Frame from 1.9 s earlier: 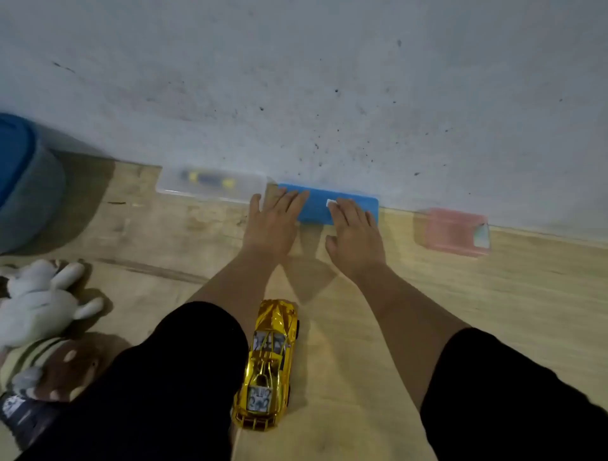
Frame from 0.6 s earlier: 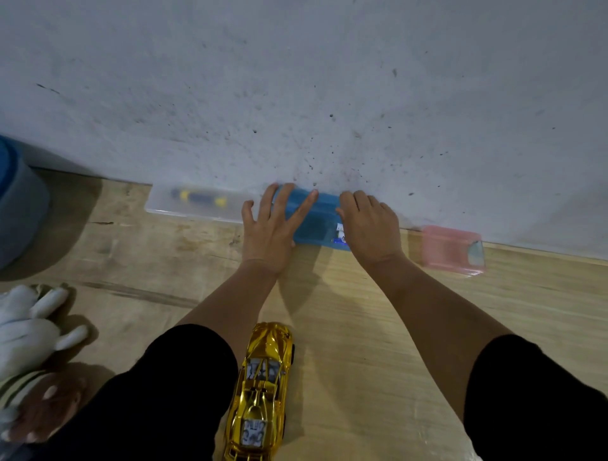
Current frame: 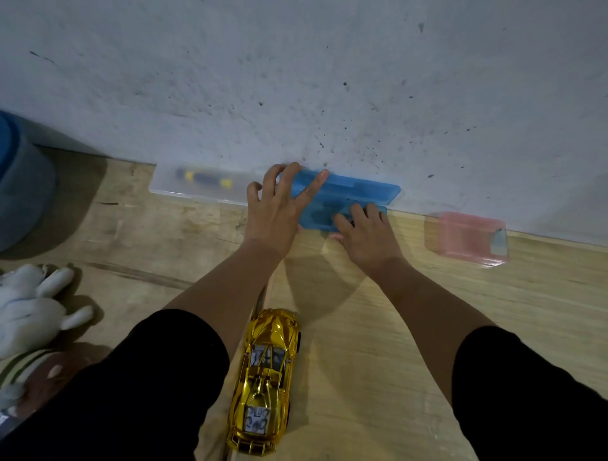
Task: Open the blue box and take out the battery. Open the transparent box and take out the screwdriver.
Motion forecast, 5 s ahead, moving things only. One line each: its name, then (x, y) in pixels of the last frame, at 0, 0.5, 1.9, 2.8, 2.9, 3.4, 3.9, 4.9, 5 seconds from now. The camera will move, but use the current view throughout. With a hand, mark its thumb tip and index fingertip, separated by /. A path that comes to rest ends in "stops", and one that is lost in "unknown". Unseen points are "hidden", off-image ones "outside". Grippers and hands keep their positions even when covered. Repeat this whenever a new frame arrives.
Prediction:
blue plastic box: (338, 202) (338, 201) (335, 210) (323, 206) (313, 206) (334, 210) stops
left hand: (289, 227)/(316, 167) (296, 230)/(319, 168) (300, 232)/(316, 199) (293, 221)/(307, 188) (268, 221)/(282, 184) (188, 198)/(186, 153) (189, 203)/(189, 157) (188, 202)/(181, 142) (189, 202)/(182, 140)
right hand: (333, 234)/(346, 223) (327, 233)/(348, 218) (343, 235)/(358, 206) (333, 216)/(338, 192) (317, 214)/(321, 188) (222, 208)/(223, 179) (221, 198)/(219, 170) (214, 182)/(220, 170) (199, 202)/(211, 186)

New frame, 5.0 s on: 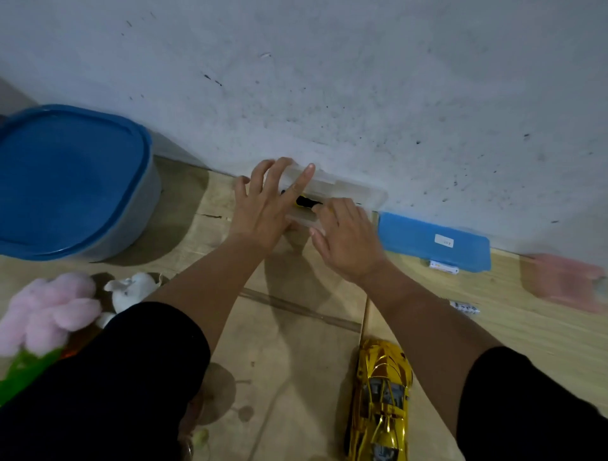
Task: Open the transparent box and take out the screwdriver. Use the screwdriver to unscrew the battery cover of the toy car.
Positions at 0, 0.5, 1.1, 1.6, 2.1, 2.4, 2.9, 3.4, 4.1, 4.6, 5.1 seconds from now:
transparent plastic box: (316, 198) (317, 199) (321, 206) (321, 209) stops
yellow and black screwdriver: (308, 202) (308, 217) (327, 235) (323, 253) (426, 285) outside outside outside hidden hidden hidden
gold toy car: (382, 406) (382, 406) (382, 406) (382, 406) (382, 406) (382, 406) (382, 406) (389, 406) (408, 403) (410, 404) (419, 402)
left hand: (289, 222)/(306, 163) (301, 227)/(307, 163) (302, 235)/(305, 168) (301, 229)/(299, 173) (356, 278)/(350, 207) (434, 399)/(404, 312) outside/(418, 374) (427, 442)/(416, 370) (423, 413)/(392, 348) (423, 407)/(419, 364) (415, 412)/(409, 343)
right hand: (313, 226)/(320, 209) (303, 219)/(319, 216) (322, 234)/(343, 237) (321, 249)/(341, 247) (417, 261)/(430, 236) (490, 372)/(508, 328) (466, 423)/(481, 386) (463, 421)/(486, 383) outside/(437, 378) (461, 445)/(437, 374) (446, 426)/(445, 364)

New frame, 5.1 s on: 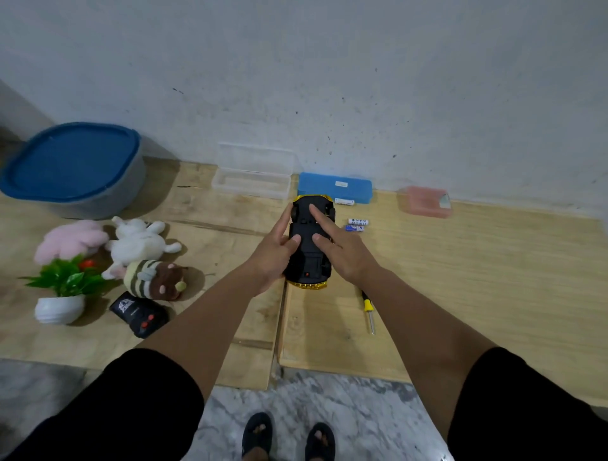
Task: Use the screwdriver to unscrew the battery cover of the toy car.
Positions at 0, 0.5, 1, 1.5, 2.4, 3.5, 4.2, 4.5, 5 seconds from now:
yellow and black screwdriver: (368, 304) (368, 304) (368, 304) (368, 279) (377, 208) (355, 206) (338, 209) (346, 209) (348, 209)
gold toy car: (310, 241) (318, 246) (315, 246) (314, 260) (319, 253) (320, 256) (316, 258) (319, 257) (325, 257)
black battery cover: (309, 241) (317, 245) (315, 245) (315, 259) (321, 251) (321, 255) (317, 257) (320, 256) (326, 255)
left hand: (301, 235)/(295, 202) (326, 259)/(311, 222) (320, 266)/(307, 227) (319, 278)/(308, 241) (327, 269)/(311, 232) (328, 274)/(313, 235) (325, 276)/(309, 239) (327, 274)/(311, 238) (333, 274)/(317, 238)
right hand: (314, 233)/(311, 205) (325, 235)/(323, 208) (333, 228)/(337, 202) (361, 284)/(371, 249) (365, 199)/(365, 204) (345, 196)/(349, 196) (326, 198)/(324, 184) (326, 197)/(344, 187) (325, 198)/(333, 191)

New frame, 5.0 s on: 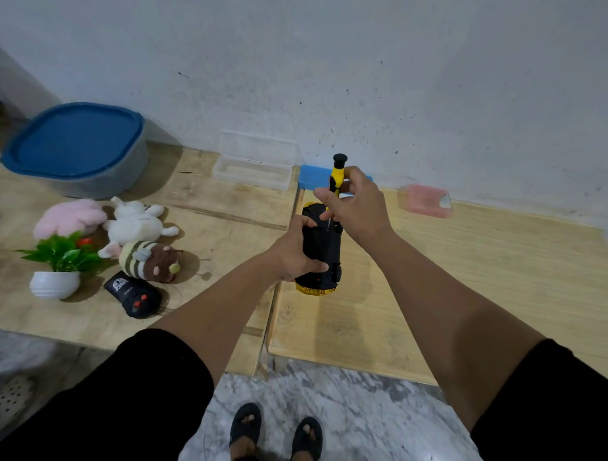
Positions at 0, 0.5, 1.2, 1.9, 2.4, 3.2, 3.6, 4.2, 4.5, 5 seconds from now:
yellow and black screwdriver: (334, 187) (352, 185) (351, 181) (350, 181) (348, 181) (369, 272) (364, 266) (374, 292) stops
gold toy car: (319, 248) (318, 244) (322, 245) (323, 243) (323, 244) (309, 251) (320, 258) (320, 253) (321, 256) (335, 259)
black battery cover: (320, 246) (320, 242) (324, 243) (324, 241) (325, 242) (310, 249) (321, 256) (320, 249) (339, 239) (386, 277)
blue AA battery: hidden hidden hidden hidden hidden hidden hidden hidden (320, 248) (336, 250)
blue AA battery: hidden hidden hidden hidden hidden hidden hidden hidden (320, 255) (335, 257)
blue AA battery: hidden hidden hidden hidden hidden hidden hidden hidden (320, 262) (335, 265)
left hand: (326, 265)/(313, 228) (326, 262)/(314, 224) (330, 262)/(318, 227) (330, 259)/(319, 225) (331, 260)/(320, 225) (314, 267)/(304, 233) (325, 275)/(315, 239) (327, 270)/(316, 230) (328, 275)/(315, 233) (340, 276)/(332, 238)
right hand: (321, 187)/(329, 181) (336, 182)/(346, 185) (346, 182)/(349, 166) (337, 175)/(344, 176) (337, 173)/(340, 168) (366, 268)/(384, 245) (360, 257)/(369, 239) (325, 241)/(325, 232) (344, 227)/(343, 224) (396, 267)/(393, 251)

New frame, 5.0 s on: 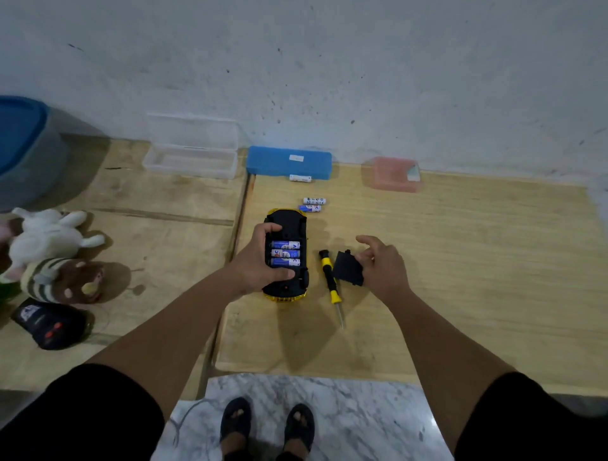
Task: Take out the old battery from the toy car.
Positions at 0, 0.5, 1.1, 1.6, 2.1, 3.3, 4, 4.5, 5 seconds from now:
gold toy car: (286, 255) (287, 256) (282, 244) (249, 213) (224, 174) (254, 183) (239, 179) (233, 172) (237, 177)
blue AA battery: (286, 244) (286, 246) (282, 233) (245, 203) (217, 166) (243, 183) (228, 174) hidden hidden
blue AA battery: (286, 253) (286, 254) (282, 242) (248, 211) (224, 173) (253, 183) (242, 184) (233, 172) (237, 177)
blue AA battery: (286, 261) (286, 263) (282, 251) (253, 219) (230, 180) (262, 185) (251, 185) (242, 172) (246, 178)
left hand: (292, 274)/(282, 230) (293, 276)/(283, 232) (288, 263)/(279, 219) (250, 222)/(251, 169) (225, 186)/(212, 130) (253, 210)/(234, 161) (242, 203)/(222, 154) (233, 199)/(215, 148) (235, 204)/(218, 152)
right hand: (359, 255)/(355, 237) (370, 254)/(360, 241) (311, 229)/(306, 210) (262, 201)/(235, 185) (255, 181)/(238, 163) (264, 165)/(244, 169) (225, 162)/(230, 156) (252, 143)/(235, 151) (237, 148)/(241, 162)

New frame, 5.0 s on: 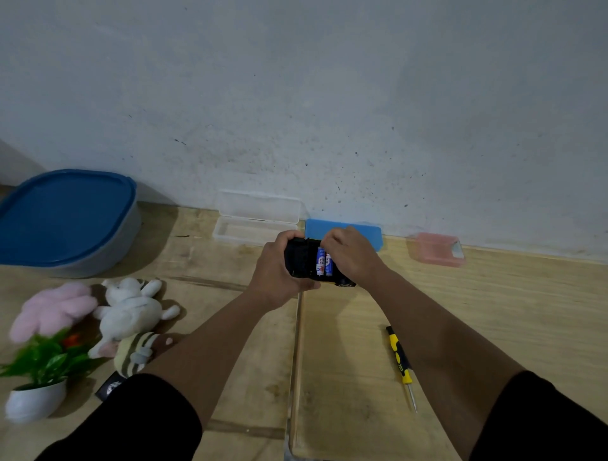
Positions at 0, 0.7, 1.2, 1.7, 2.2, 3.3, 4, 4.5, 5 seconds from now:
gold toy car: (320, 261) (321, 255) (321, 255) (324, 261) (324, 258) (327, 257) (329, 265) (335, 314) (346, 348)
blue AA battery: (321, 261) (347, 235) (352, 250) (349, 254) (347, 252) hidden hidden hidden hidden
blue AA battery: (329, 263) (329, 255) (330, 255) (332, 262) (330, 248) (356, 247) (364, 267) (404, 298) (410, 307)
left hand: (319, 287)/(303, 238) (320, 279)/(302, 231) (321, 279)/(304, 230) (321, 287)/(308, 238) (326, 282)/(311, 233) (325, 279)/(309, 227) (327, 279)/(300, 214) (364, 304)/(326, 261) (365, 336)/(331, 292)
right hand: (324, 237)/(323, 248) (333, 231)/(332, 235) (327, 249)/(332, 240) (324, 254)/(336, 249) (323, 256)/(338, 252) (326, 253)/(327, 229) (333, 288)/(330, 254) (376, 295)/(379, 274) (394, 300)/(386, 285)

